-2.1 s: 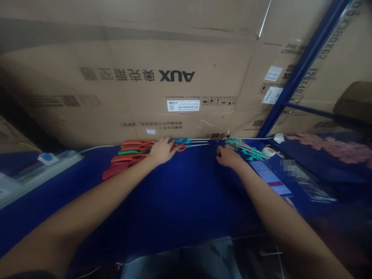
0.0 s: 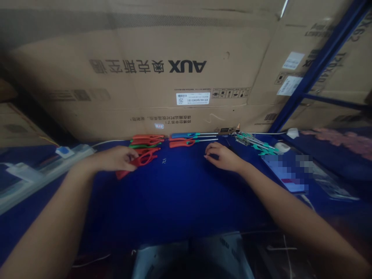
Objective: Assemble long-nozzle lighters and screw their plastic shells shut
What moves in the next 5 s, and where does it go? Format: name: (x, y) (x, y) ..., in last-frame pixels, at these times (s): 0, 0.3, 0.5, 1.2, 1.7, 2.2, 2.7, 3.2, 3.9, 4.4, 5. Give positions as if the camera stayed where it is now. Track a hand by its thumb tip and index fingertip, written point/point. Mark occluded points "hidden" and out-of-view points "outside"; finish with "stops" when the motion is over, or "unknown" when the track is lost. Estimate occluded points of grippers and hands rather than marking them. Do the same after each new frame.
red lighter shell half (base): (135, 164) (137, 163) (136, 161) (137, 159) (177, 168) (186, 170) (182, 171) (194, 178) (192, 177) (188, 176) (189, 178)
red lighter shell half (cover): (139, 158) (139, 158) (138, 159) (139, 156) (183, 162) (196, 165) (199, 160) (195, 164) (190, 166) stops
left hand: (132, 168)/(134, 165) (131, 166)/(132, 163) (131, 166)/(135, 158) (133, 164)/(131, 159) (174, 172)/(173, 167) (186, 176)/(190, 163) (180, 179)/(183, 168) (187, 185)/(191, 178) (184, 182)/(183, 176) (180, 180)/(177, 176) (180, 181)/(179, 175)
right hand: (206, 157)/(206, 160) (204, 158)/(205, 161) (205, 158)/(205, 161) (204, 159)/(205, 162) (198, 165)/(193, 157) (202, 172)/(200, 169) (211, 160)/(209, 161) (202, 163)/(201, 162) (235, 140)/(235, 136) (252, 145)/(259, 139) (253, 134)/(252, 132)

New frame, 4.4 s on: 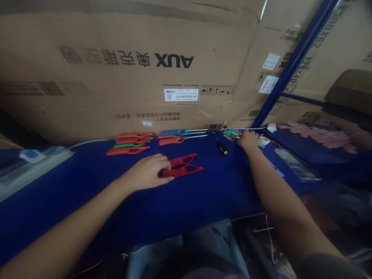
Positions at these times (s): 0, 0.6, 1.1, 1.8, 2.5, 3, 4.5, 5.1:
metal lighter nozzle with wires: hidden (238, 128) (202, 148) (199, 153) (199, 159) (202, 162) (202, 162) (200, 166)
left hand: (173, 177)/(169, 173) (173, 178)/(171, 173) (175, 177)/(175, 171) (179, 169)/(177, 169) (176, 165)/(173, 166) (180, 167)/(179, 171) (181, 169)/(184, 167) (178, 170)/(181, 167)
right hand: (239, 140)/(244, 134) (239, 129)/(238, 127) (199, 151)/(199, 150) (198, 155)/(200, 155) (197, 161)/(198, 159) (202, 163)/(201, 162) (203, 164)/(200, 163) (202, 168)/(198, 167)

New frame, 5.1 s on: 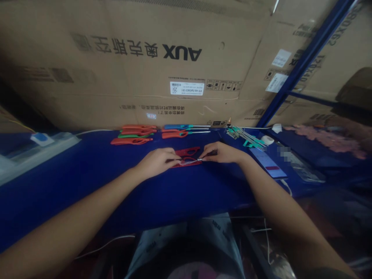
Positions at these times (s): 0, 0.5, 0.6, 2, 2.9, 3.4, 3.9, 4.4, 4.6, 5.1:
red lighter shell half (base): (184, 164) (184, 164) (183, 163) (179, 168) (176, 168) (175, 168) (175, 168) stops
metal lighter nozzle with wires: (202, 160) (203, 161) (202, 160) (200, 166) (196, 165) (196, 165) (195, 165) (196, 164) (196, 166) (207, 165)
left hand: (180, 162)/(183, 160) (179, 161)/(183, 160) (179, 161)/(183, 160) (174, 165)/(177, 164) (175, 165)/(178, 164) (175, 165)/(179, 165) (176, 163)/(179, 163) (174, 165)/(177, 167) (174, 166)/(177, 168) (177, 168)/(181, 166)
right hand: (203, 161)/(199, 160) (202, 163)/(199, 162) (202, 163)/(198, 163) (201, 167)/(197, 170) (189, 169)/(189, 166) (191, 167)/(192, 164) (191, 167)/(191, 165) (191, 167)/(192, 165) (190, 166)/(191, 165) (186, 166)/(185, 167)

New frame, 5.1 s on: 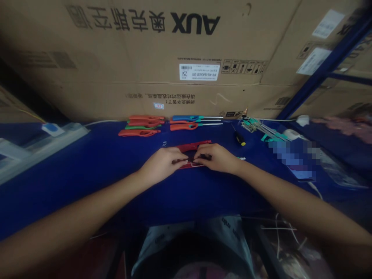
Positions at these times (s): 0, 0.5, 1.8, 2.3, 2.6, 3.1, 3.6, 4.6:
metal lighter nozzle with wires: (220, 161) (221, 161) (205, 163) stops
left hand: (186, 163)/(190, 161) (184, 167)/(186, 169) (182, 167)/(194, 166) stops
right hand: (196, 161)/(195, 162) (197, 160)/(196, 163) (197, 167)/(201, 163) (200, 164)/(201, 165) stops

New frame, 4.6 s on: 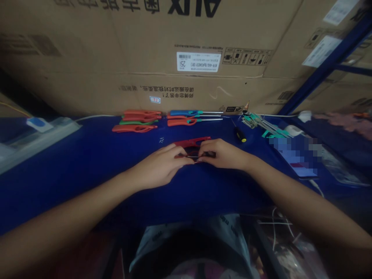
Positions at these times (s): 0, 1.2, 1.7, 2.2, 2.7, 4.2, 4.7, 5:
metal lighter nozzle with wires: (203, 158) (204, 158) (206, 156) (207, 157) (204, 157) (228, 155) stops
right hand: (200, 160)/(200, 161) (202, 160)/(200, 161) (201, 160)/(200, 160) (199, 159)/(200, 160) (201, 160)/(200, 160) (251, 122)/(249, 119) (243, 123)/(240, 119) (243, 120)/(237, 118)

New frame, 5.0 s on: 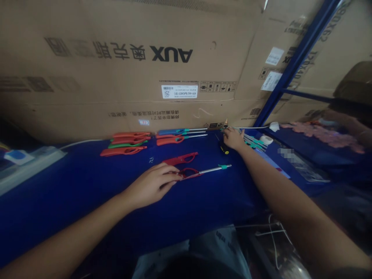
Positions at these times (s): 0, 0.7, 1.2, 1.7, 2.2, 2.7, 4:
red lighter shell half (base): (183, 175) (178, 178) (179, 178) (178, 180) (177, 181) (175, 181) (175, 182)
metal lighter nozzle with wires: (214, 169) (212, 169) (211, 170) (210, 170) (201, 173) hidden hidden
small teal plastic trigger: hidden (200, 140) (197, 155) (196, 158) (189, 173) (185, 175) (184, 175)
right hand: (225, 135)/(220, 133) (205, 141)/(203, 142) (197, 161)/(201, 157) (199, 162)/(202, 161) (196, 172)/(194, 173) (193, 175)/(191, 179) (193, 176)/(191, 180)

